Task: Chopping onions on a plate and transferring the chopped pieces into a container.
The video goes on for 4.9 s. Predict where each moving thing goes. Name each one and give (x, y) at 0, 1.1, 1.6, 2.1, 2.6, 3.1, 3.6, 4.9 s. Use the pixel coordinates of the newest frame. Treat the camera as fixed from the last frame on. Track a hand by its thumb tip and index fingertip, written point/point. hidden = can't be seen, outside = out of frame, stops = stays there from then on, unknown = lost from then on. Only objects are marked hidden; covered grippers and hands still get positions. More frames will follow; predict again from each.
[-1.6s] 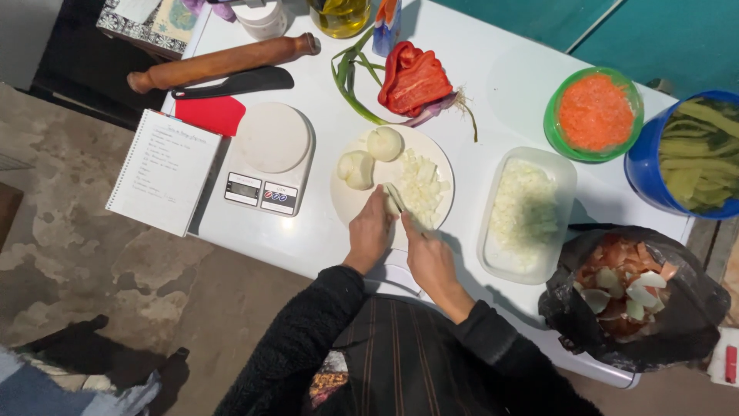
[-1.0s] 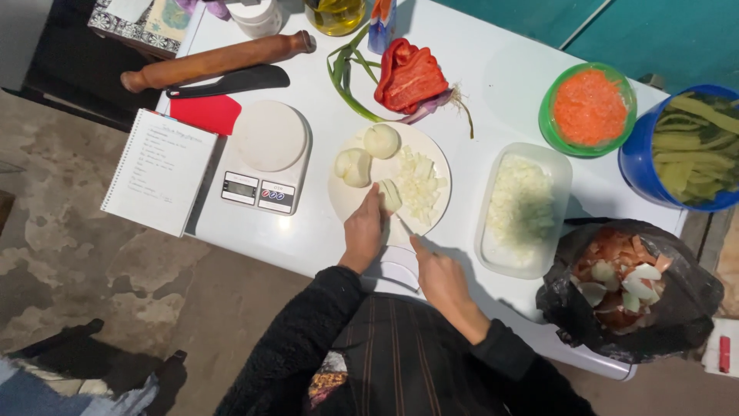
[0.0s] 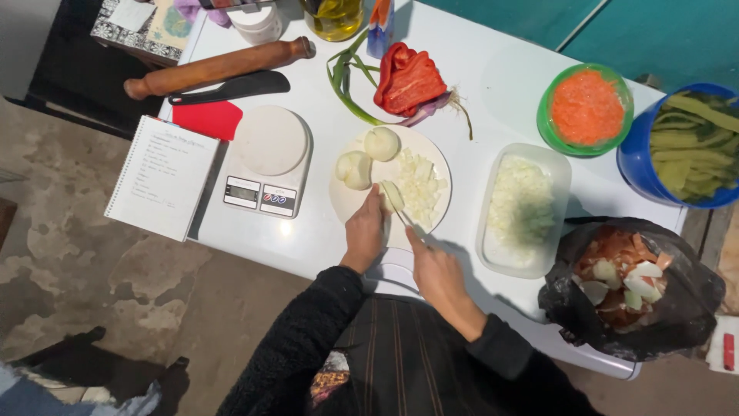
small blue-handled knife: (405, 222) (396, 213) (393, 209) (403, 220) (426, 229) (409, 215) (407, 219) (397, 211)
left hand: (386, 210)/(375, 184) (388, 212)/(381, 192) (387, 212)/(384, 193) (388, 210)/(395, 191) (390, 207)/(408, 193) (391, 218)/(390, 193) (392, 216)/(385, 191) (387, 216)/(378, 195)
right hand: (425, 261)/(413, 228) (412, 248)/(401, 213) (410, 244)/(398, 209) (422, 259)/(408, 224) (438, 259)/(433, 236) (419, 248)/(415, 224) (427, 260)/(415, 224) (418, 248)/(405, 216)

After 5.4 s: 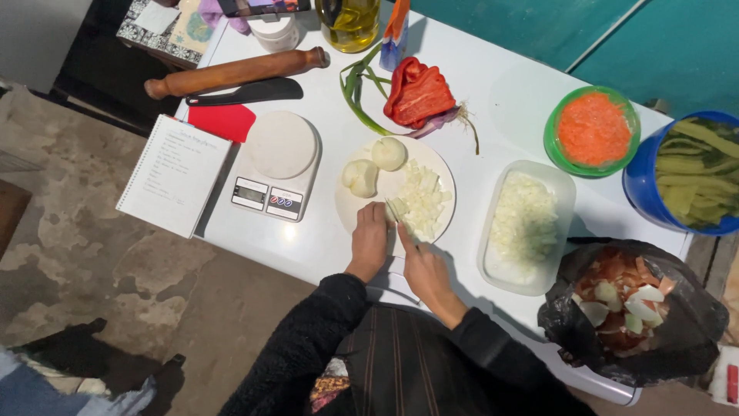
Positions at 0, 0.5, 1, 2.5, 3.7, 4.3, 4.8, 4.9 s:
small blue-handled knife: (397, 220) (399, 227) (396, 226) (403, 229) (420, 225) (424, 236) (433, 229) (439, 221)
left hand: (389, 224)/(383, 203) (389, 223)/(383, 206) (389, 223)/(382, 207) (394, 223)/(379, 213) (395, 228)/(398, 200) (406, 221)/(423, 194) (411, 213)/(418, 188) (400, 210)/(405, 188)
right hand: (412, 254)/(402, 221) (413, 262)/(405, 230) (415, 257)/(400, 223) (429, 264)/(413, 233) (437, 258)/(425, 232) (448, 255)/(434, 236) (453, 246)/(438, 228) (458, 241)/(444, 226)

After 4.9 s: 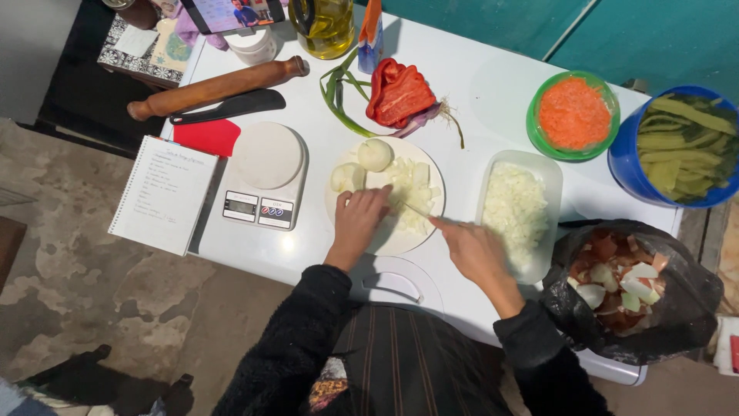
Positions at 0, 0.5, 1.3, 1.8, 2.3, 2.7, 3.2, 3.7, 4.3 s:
small blue-handled knife: (425, 216) (392, 211) (387, 221) (403, 229) (410, 231) (420, 217) (438, 220) (443, 209) (464, 235)
round white plate: (385, 196) (385, 196) (385, 196) (385, 196) (385, 196) (385, 196) (385, 196) (385, 201) (457, 214)
large cut peeled onion: (349, 178) (349, 178) (349, 178) (350, 184) (344, 183) (352, 171) (354, 194) (354, 194) (416, 216)
round peeled onion: (374, 155) (374, 155) (374, 155) (374, 155) (374, 155) (374, 155) (374, 155) (374, 155) (435, 169)
pile of chopped onion: (411, 192) (408, 191) (408, 193) (408, 193) (408, 193) (408, 193) (408, 193) (408, 193) (483, 202)
left hand: (386, 209)/(389, 187) (359, 210)/(360, 190) (359, 205)/(360, 167) (357, 209)/(346, 164) (350, 205)/(338, 164) (362, 172)/(358, 141) (366, 151)/(359, 128) (333, 180)/(333, 171) (386, 199)/(391, 186)
right hand: (445, 235)/(430, 221) (411, 239)/(398, 212) (402, 243)/(388, 223) (429, 255)/(413, 232) (441, 260)/(423, 238) (436, 244)/(436, 228) (433, 236)/(445, 227) (438, 231)/(449, 207) (468, 265)/(479, 241)

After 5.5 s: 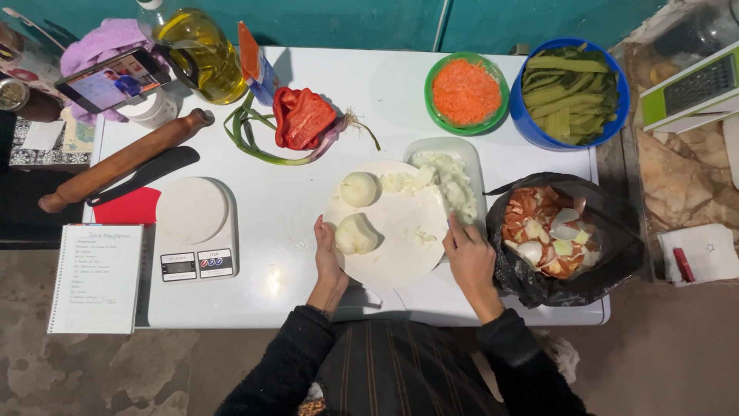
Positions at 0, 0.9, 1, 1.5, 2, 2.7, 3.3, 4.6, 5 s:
small blue-handled knife: (446, 208) (444, 205) (437, 213) (412, 244) (426, 222) (427, 201) (432, 223) (444, 214) (449, 214)
round white plate: (386, 224) (390, 220) (389, 217) (389, 209) (385, 210) (385, 215) (377, 212) (353, 225) (329, 231)
large cut peeled onion: (356, 235) (358, 229) (358, 227) (357, 220) (353, 221) (352, 225) (347, 224) (321, 239) (299, 247)
round peeled onion: (359, 188) (362, 184) (362, 181) (359, 175) (355, 176) (356, 180) (349, 179) (320, 194) (295, 205)
pile of chopped onion: (436, 181) (452, 186) (451, 190) (453, 188) (453, 188) (453, 188) (453, 188) (438, 189) (438, 191)
left hand: (323, 225)/(327, 212) (325, 218)/(332, 206) (325, 216)/(332, 204) (324, 210)/(330, 199) (320, 212)/(326, 199) (320, 214)/(326, 202) (314, 214)/(319, 202) (287, 234)/(295, 220) (265, 246)/(272, 233)
right hand: (449, 233)/(451, 215) (442, 231)/(445, 210) (440, 234)/(444, 215) (432, 274)/(430, 253) (442, 249)/(443, 240) (438, 231)/(435, 211) (443, 250)/(441, 233) (448, 225)/(451, 210) (452, 230)/(452, 213)

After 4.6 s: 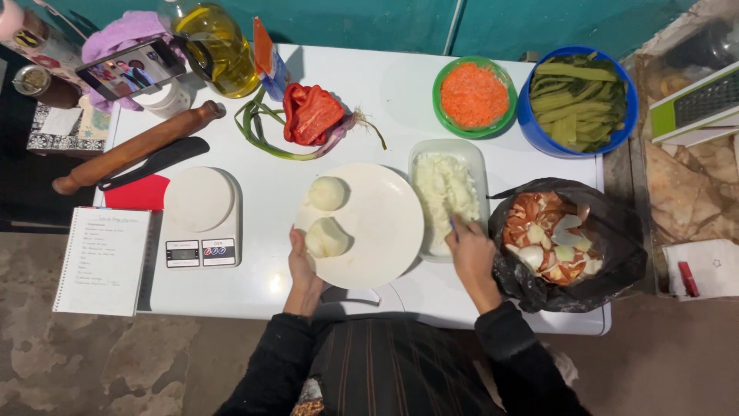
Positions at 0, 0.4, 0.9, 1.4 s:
small blue-handled knife: (450, 220) (456, 220) (442, 201) (433, 205)
round white plate: (359, 225) (335, 231) (328, 228) (328, 225)
large cut peeled onion: (327, 238) (304, 245) (298, 239) (298, 232)
round peeled onion: (328, 193) (302, 202) (299, 197) (301, 193)
left hand: (293, 232)/(302, 218) (271, 241)/(278, 229) (266, 232)/(271, 222) (271, 231)/(269, 220)
right hand: (455, 231)/(458, 216) (458, 236)/(459, 219) (449, 227)/(449, 212) (439, 220)/(438, 204)

